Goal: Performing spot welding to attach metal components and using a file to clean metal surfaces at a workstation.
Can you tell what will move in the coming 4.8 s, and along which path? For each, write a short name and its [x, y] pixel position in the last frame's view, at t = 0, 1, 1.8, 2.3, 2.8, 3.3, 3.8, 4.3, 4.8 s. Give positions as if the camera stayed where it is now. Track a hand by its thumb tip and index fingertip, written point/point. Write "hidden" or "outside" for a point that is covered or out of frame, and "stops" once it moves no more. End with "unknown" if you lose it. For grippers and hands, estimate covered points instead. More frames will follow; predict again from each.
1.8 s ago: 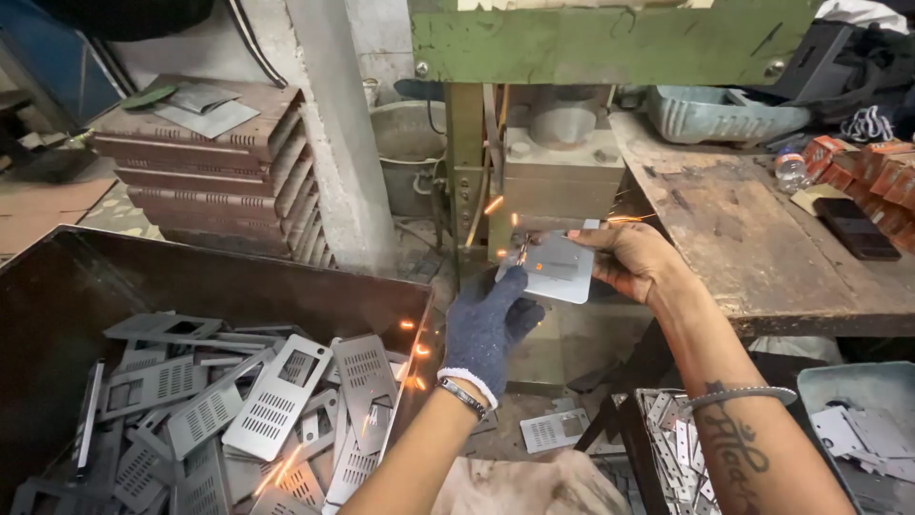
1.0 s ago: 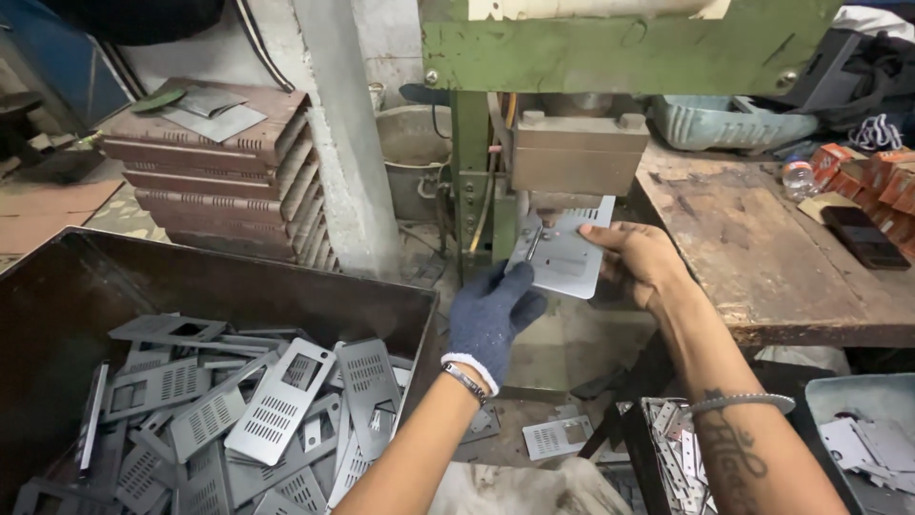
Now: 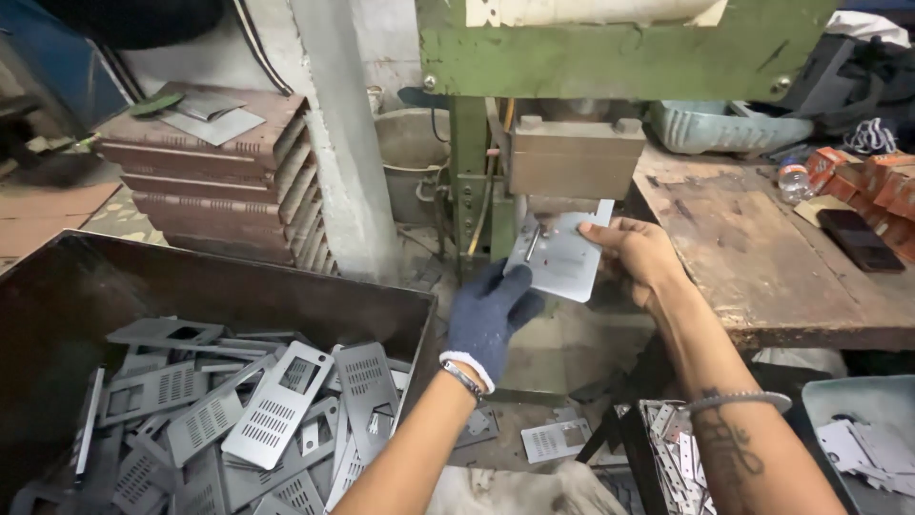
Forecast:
grey vented panel with square window: [369, 396] [369, 396] [369, 396] [377, 373] [201, 261] [297, 319] [494, 351] [497, 345] [469, 338]
small metal hinge: hidden hidden hidden hidden hidden hidden [579, 347] [527, 380] [512, 361]
left hand: [521, 271]/[526, 264] [524, 263]/[525, 257] [360, 368]/[342, 366] [359, 403]/[339, 387] [249, 351]/[273, 339] [325, 325]/[345, 306] [498, 377]/[507, 357] [495, 380]/[507, 370] [471, 360]/[480, 353]
right hand: [586, 227]/[592, 234] [591, 224]/[591, 228] [902, 385]/[879, 377] [708, 489]/[732, 475] [707, 465]/[729, 467] [718, 462]/[729, 465] [588, 365]/[592, 352] [541, 397]/[542, 384] [561, 376]/[575, 363]

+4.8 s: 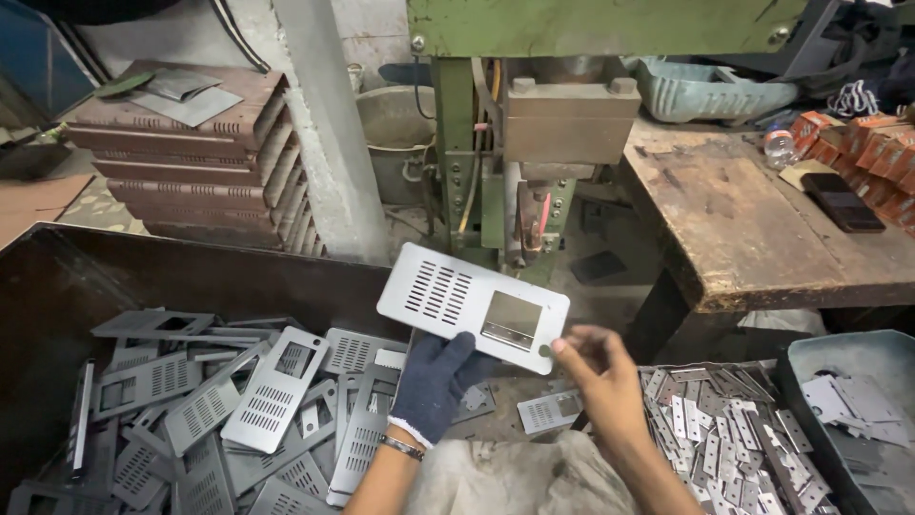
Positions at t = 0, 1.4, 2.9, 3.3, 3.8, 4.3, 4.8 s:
grey vented panel with square window: [473, 308] [462, 317] [485, 282] [509, 204] [505, 202] [497, 204] [516, 199]
small metal hinge: [508, 336] [495, 341] [525, 303] [545, 216] [539, 214] [542, 221] [550, 209]
left hand: [466, 337]/[475, 330] [465, 339]/[464, 322] [478, 316]/[485, 310] [502, 224]/[501, 216] [499, 217]/[496, 210] [483, 215]/[488, 214] [479, 208]/[476, 206]
right hand: [557, 348]/[570, 336] [531, 365]/[526, 358] [575, 328]/[568, 326] [591, 232]/[593, 240] [587, 225]/[588, 229] [587, 225]/[585, 229] [595, 224]/[596, 225]

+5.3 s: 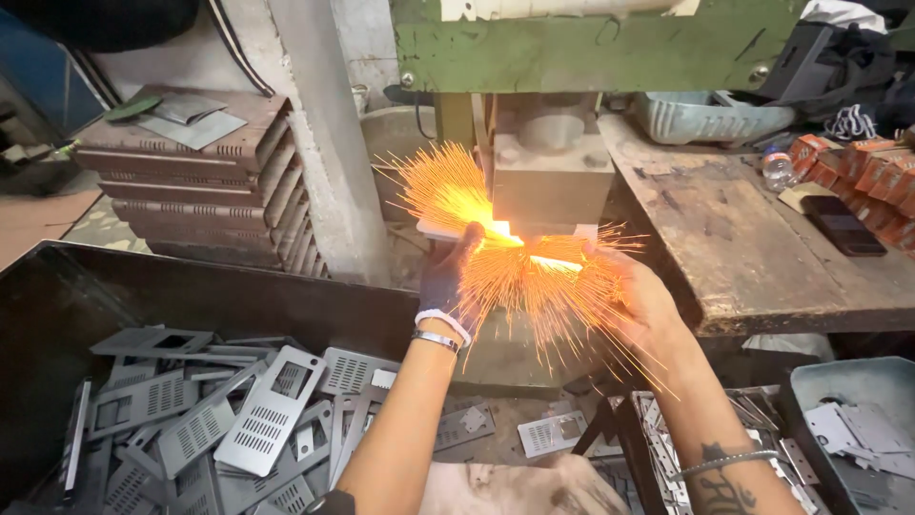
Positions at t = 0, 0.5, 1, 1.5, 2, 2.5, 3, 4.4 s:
grey vented panel with square window: [503, 236] [506, 225] [503, 224] [503, 226] [496, 229] [502, 224] [486, 218] [474, 229]
left hand: [476, 234]/[474, 231] [474, 235]/[471, 228] [473, 236]/[474, 236] [473, 237]/[474, 232] [473, 239]/[474, 233] [472, 237]/[475, 231] [468, 237]/[461, 224] [449, 244]/[451, 240]
right hand: [594, 248]/[582, 249] [592, 249]/[591, 251] [592, 245]/[594, 248] [590, 244]/[590, 247] [589, 244]/[592, 248] [588, 246]/[590, 250] [583, 235]/[579, 237] [567, 244]/[568, 249]

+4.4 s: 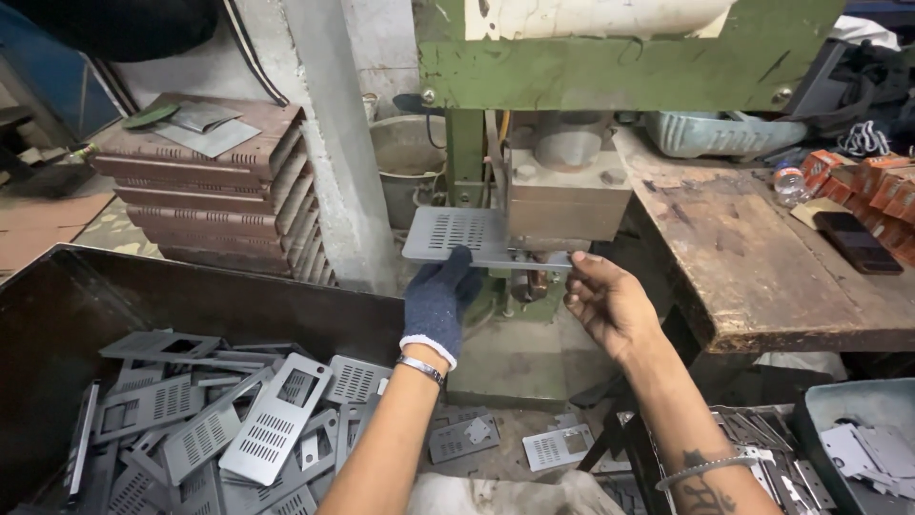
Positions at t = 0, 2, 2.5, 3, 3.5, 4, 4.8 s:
grey vented panel with square window: [486, 240] [453, 409] [452, 409] [469, 419] [555, 398] [572, 394] [568, 391]
small metal hinge: hidden [433, 451] [432, 452] [448, 462] [521, 423] [539, 408] [533, 403]
left hand: [461, 254]/[463, 250] [427, 368]/[452, 368] [427, 368]/[453, 370] [441, 384]/[457, 377] [505, 409]/[516, 389] [517, 437]/[529, 413] [510, 427]/[520, 403]

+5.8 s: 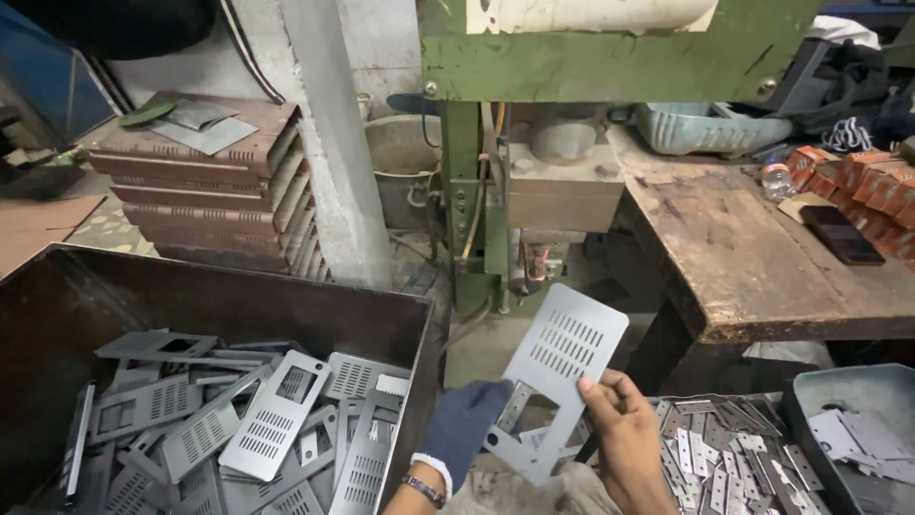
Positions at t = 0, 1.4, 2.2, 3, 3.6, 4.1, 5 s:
grey vented panel with square window: [558, 382] [650, 348] [656, 378] [587, 370] [576, 359] [548, 368] [554, 367]
small metal hinge: [515, 406] [606, 356] [630, 385] [559, 387] [540, 384] [516, 387] [512, 383]
small square metal cover plate: hidden hidden [848, 411] outside [570, 394] [541, 401] [540, 403]
left hand: [503, 382]/[509, 401] [591, 395]/[603, 360] [619, 400]/[616, 386] [543, 403]/[549, 389] [527, 408]/[537, 397] [501, 410]/[511, 391] [502, 406]/[511, 392]
right hand: [586, 383]/[582, 376] [693, 358]/[682, 353] [849, 433]/[871, 440] [906, 411]/[903, 414] [587, 400]/[590, 390] [554, 409]/[567, 388] [567, 385]/[575, 378]

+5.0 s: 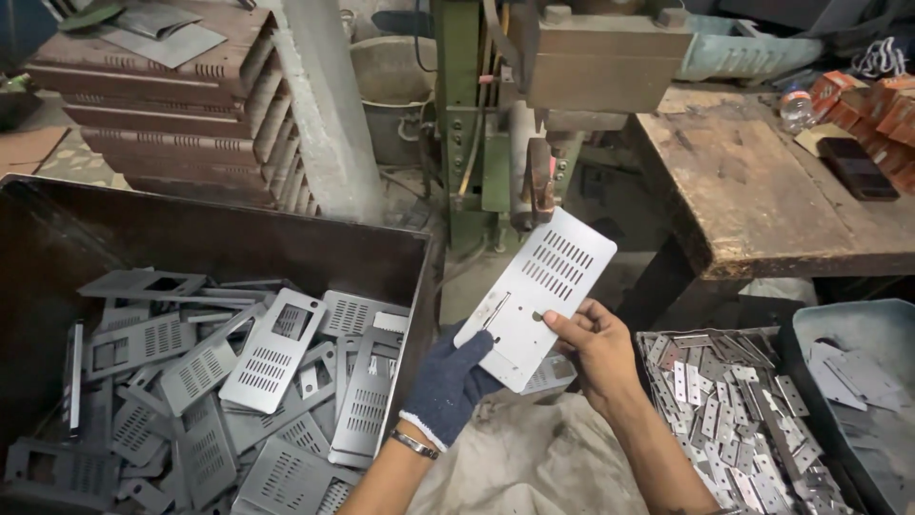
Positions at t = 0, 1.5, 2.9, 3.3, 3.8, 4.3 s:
grey vented panel with square window: [538, 298] [553, 301] [562, 201] [565, 183] [582, 173] [565, 193]
small metal hinge: [493, 313] [507, 312] [523, 192] [521, 183] [535, 171] [528, 179]
small square metal cover plate: [522, 333] [535, 331] [558, 206] [555, 199] [568, 188] [566, 193]
left hand: [482, 336]/[492, 322] [500, 333]/[510, 323] [522, 200]/[524, 192] [514, 204]/[513, 192] [526, 196]/[525, 180] [525, 192]/[525, 177]
right hand: [550, 315]/[558, 309] [567, 320]/[575, 309] [591, 175]/[594, 174] [588, 176]/[599, 180] [602, 166]/[609, 166] [600, 166]/[601, 164]

